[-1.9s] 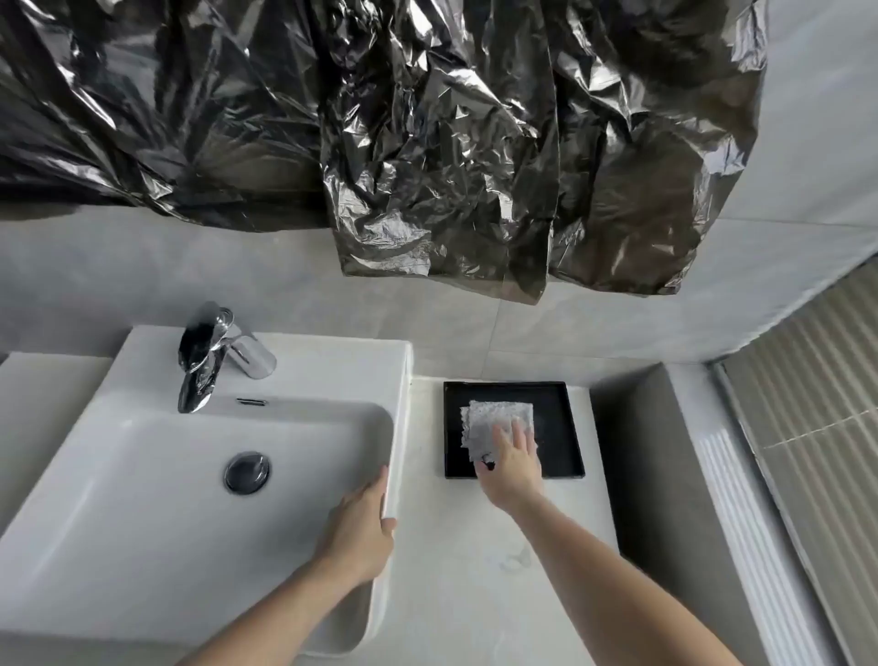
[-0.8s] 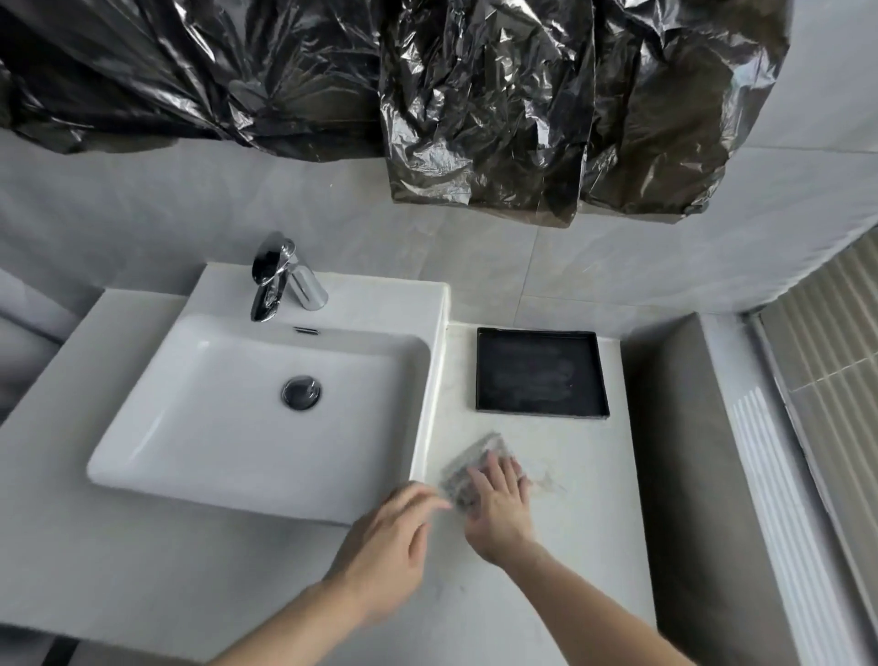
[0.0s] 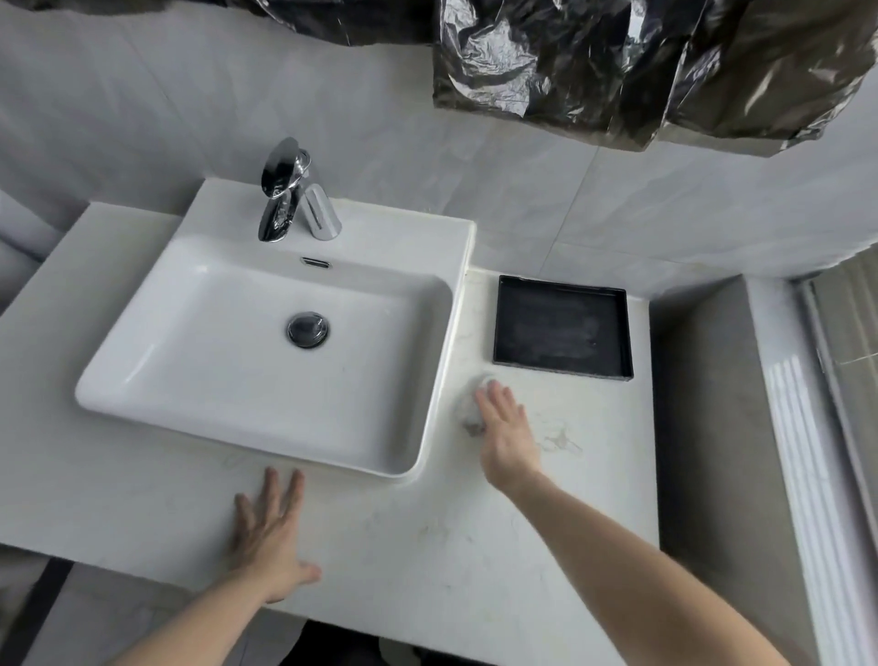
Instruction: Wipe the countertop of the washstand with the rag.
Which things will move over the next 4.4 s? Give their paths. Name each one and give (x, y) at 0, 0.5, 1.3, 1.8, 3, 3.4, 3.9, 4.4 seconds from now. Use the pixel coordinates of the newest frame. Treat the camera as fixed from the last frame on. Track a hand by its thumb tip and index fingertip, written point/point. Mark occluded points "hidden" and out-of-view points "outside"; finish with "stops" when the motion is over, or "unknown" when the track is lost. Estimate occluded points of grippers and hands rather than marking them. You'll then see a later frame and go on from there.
small gray-white rag: (477, 405) (627, 419) (473, 408) (595, 420) (578, 425) (471, 435) (611, 446) (472, 470)
right hand: (504, 433)/(488, 385) (636, 448)/(643, 411) (479, 436)/(481, 394) (599, 439)/(607, 411) (586, 438)/(578, 427) (455, 455)/(464, 416) (615, 464)/(607, 448) (473, 489)/(479, 452)

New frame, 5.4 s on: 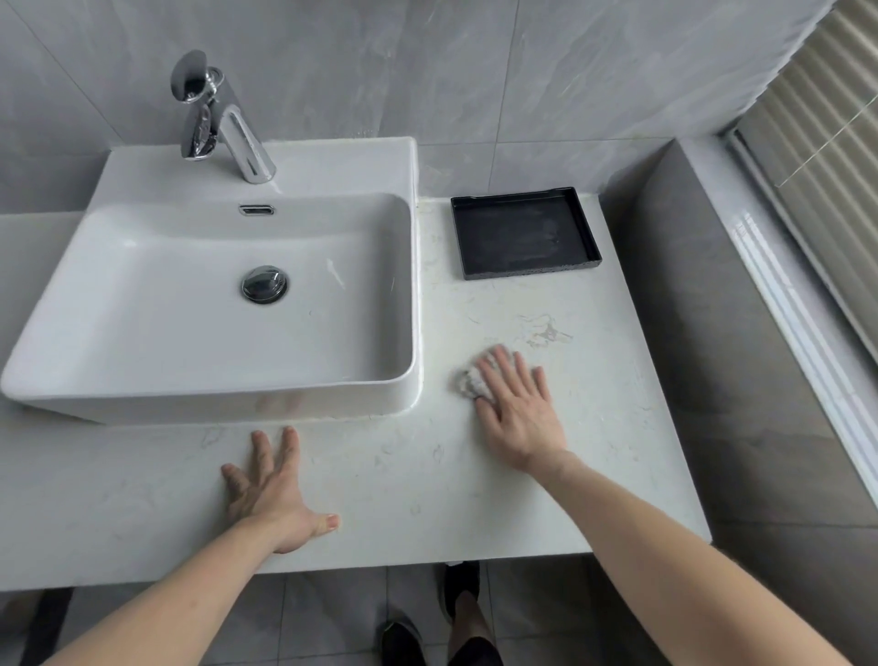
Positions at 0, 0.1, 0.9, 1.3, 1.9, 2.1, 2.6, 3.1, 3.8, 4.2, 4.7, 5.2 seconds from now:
small gray-white rag: (477, 380) (538, 371) (496, 412) (623, 398) (499, 426) (617, 431) (477, 462) (635, 459) (449, 510) (699, 492) (330, 477) (543, 479)
left hand: (345, 515)/(286, 424) (345, 514)/(286, 424) (346, 516)/(287, 424) (346, 515)/(286, 424) (346, 517)/(289, 425) (347, 516)/(288, 425) (348, 519)/(288, 426) (346, 517)/(287, 426) (346, 519)/(288, 426) (346, 516)/(285, 427) (189, 522)/(171, 476) (151, 500)/(129, 459)
right hand: (483, 397)/(483, 357) (548, 391)/(546, 355) (511, 431)/(508, 388) (637, 414)/(612, 405) (501, 446)/(507, 401) (628, 457)/(624, 422) (501, 484)/(482, 438) (648, 487)/(640, 448) (460, 537)/(452, 487) (701, 509)/(709, 478) (342, 497)/(339, 453) (542, 501)/(555, 463)

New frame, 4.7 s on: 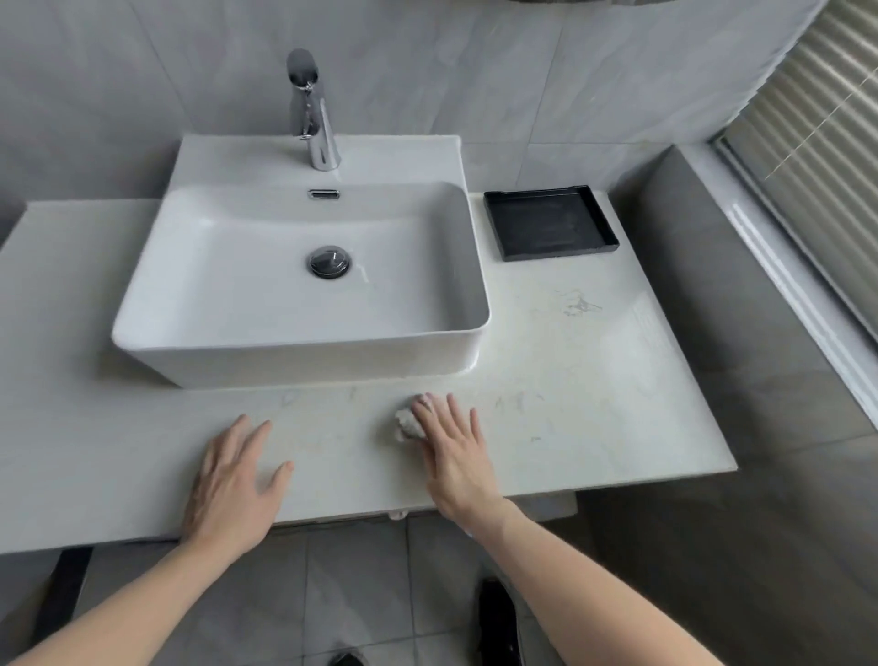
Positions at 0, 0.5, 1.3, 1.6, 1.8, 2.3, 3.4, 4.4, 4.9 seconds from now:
small gray-white rag: (413, 423) (596, 420) (494, 401) (607, 396) (494, 397) (443, 409) (412, 442) (322, 453) (521, 429)
left hand: (287, 467)/(265, 427) (243, 452)/(214, 418) (245, 451)/(213, 416) (244, 451)/(214, 415) (245, 451)/(215, 415) (244, 452)/(215, 416) (244, 452)/(215, 416) (243, 452)/(214, 417) (240, 459)/(213, 418)
right hand: (427, 439)/(419, 402) (599, 437)/(605, 407) (504, 420)/(501, 381) (613, 416)/(615, 384) (505, 422)/(493, 385) (450, 428)/(449, 385) (412, 464)/(414, 415) (325, 476)/(329, 430) (527, 445)/(534, 420)

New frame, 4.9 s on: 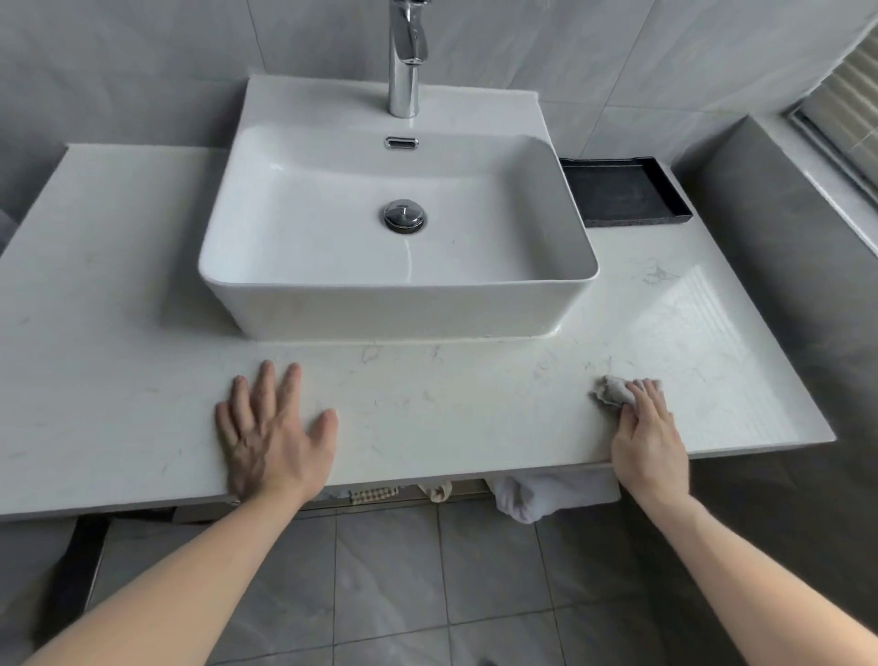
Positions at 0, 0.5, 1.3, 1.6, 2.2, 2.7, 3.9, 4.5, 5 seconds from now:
small gray-white rag: (619, 393) (321, 392) (377, 370) (283, 383) (495, 362) (298, 406) (379, 427) (339, 391) (370, 372)
left hand: (325, 414)/(292, 371) (228, 415)/(216, 373) (178, 416)/(158, 367) stops
right hand: (630, 407)/(630, 384) (333, 405)/(334, 363) (395, 389)/(387, 357) (289, 404)/(295, 360) (502, 378)/(508, 351) (305, 431)/(312, 382) (389, 454)/(393, 402) (354, 409)/(350, 366) (370, 395)/(378, 351)

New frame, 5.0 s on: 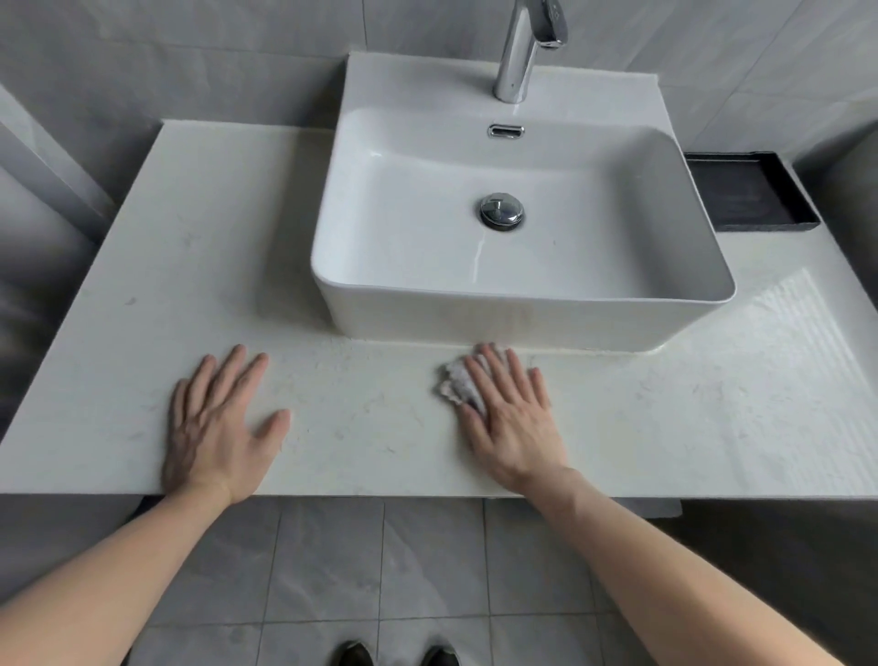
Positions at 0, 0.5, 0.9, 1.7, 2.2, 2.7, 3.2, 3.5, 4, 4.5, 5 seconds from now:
small gray-white rag: (465, 380) (685, 379) (428, 379) (390, 396) (205, 425) (305, 386) (99, 420) (333, 411) (179, 358) (307, 365) (357, 367)
left hand: (278, 412)/(259, 358) (279, 413)/(259, 360) (278, 412)/(258, 358) (251, 416)/(262, 368) (30, 371)/(36, 341) (37, 381)/(67, 382) (38, 379)/(68, 381) (30, 377)/(68, 382) (39, 380)/(68, 388) stops
right hand: (466, 405)/(472, 358) (686, 397)/(701, 367) (437, 401)/(436, 360) (397, 419)/(403, 377) (204, 450)/(228, 399) (306, 410)/(312, 371) (89, 448)/(120, 396) (328, 438)/(354, 394) (198, 385)/(191, 336) (307, 391)/(318, 348) (365, 394)/(363, 352)

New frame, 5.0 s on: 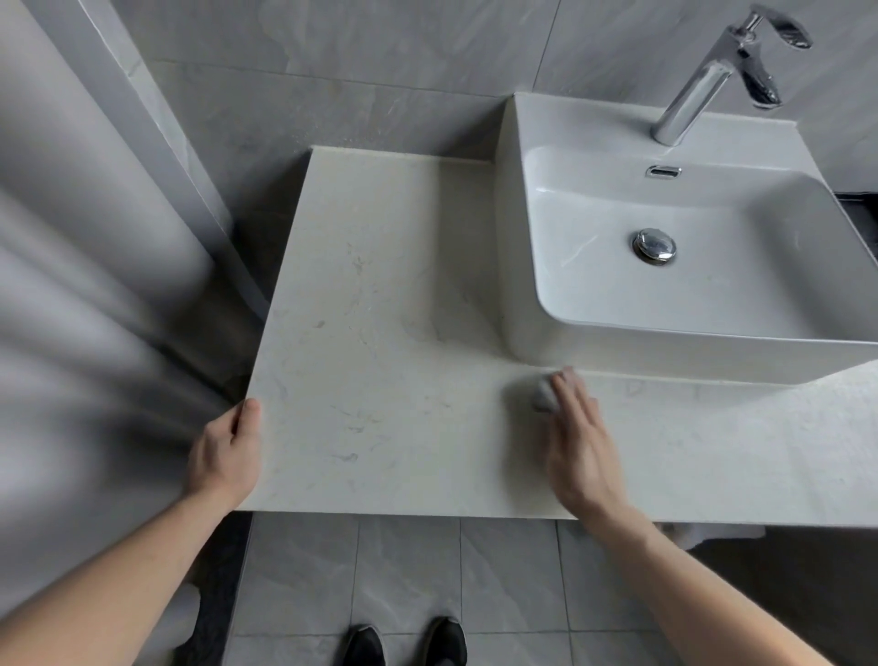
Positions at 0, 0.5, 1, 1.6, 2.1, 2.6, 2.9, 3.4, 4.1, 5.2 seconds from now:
small gray-white rag: (547, 394) (475, 388) (719, 396) (482, 375) (324, 375) (383, 335) (279, 445) (419, 272) (318, 317) (423, 236)
left hand: (253, 398)/(260, 409) (252, 401)/(259, 426) (256, 399)/(257, 417) (253, 398)/(261, 412) (246, 395)/(266, 409) (243, 397)/(266, 398) (247, 405)/(264, 403) (247, 401)/(268, 401) (238, 400)/(267, 396) (269, 326)/(265, 326)
right hand: (558, 421)/(553, 380) (485, 410)/(483, 371) (727, 416)/(732, 387) (469, 400)/(493, 364) (348, 405)/(332, 357) (384, 367)/(390, 326) (299, 480)/(281, 424) (418, 290)/(425, 269) (346, 337)/(321, 296) (428, 251)/(434, 229)

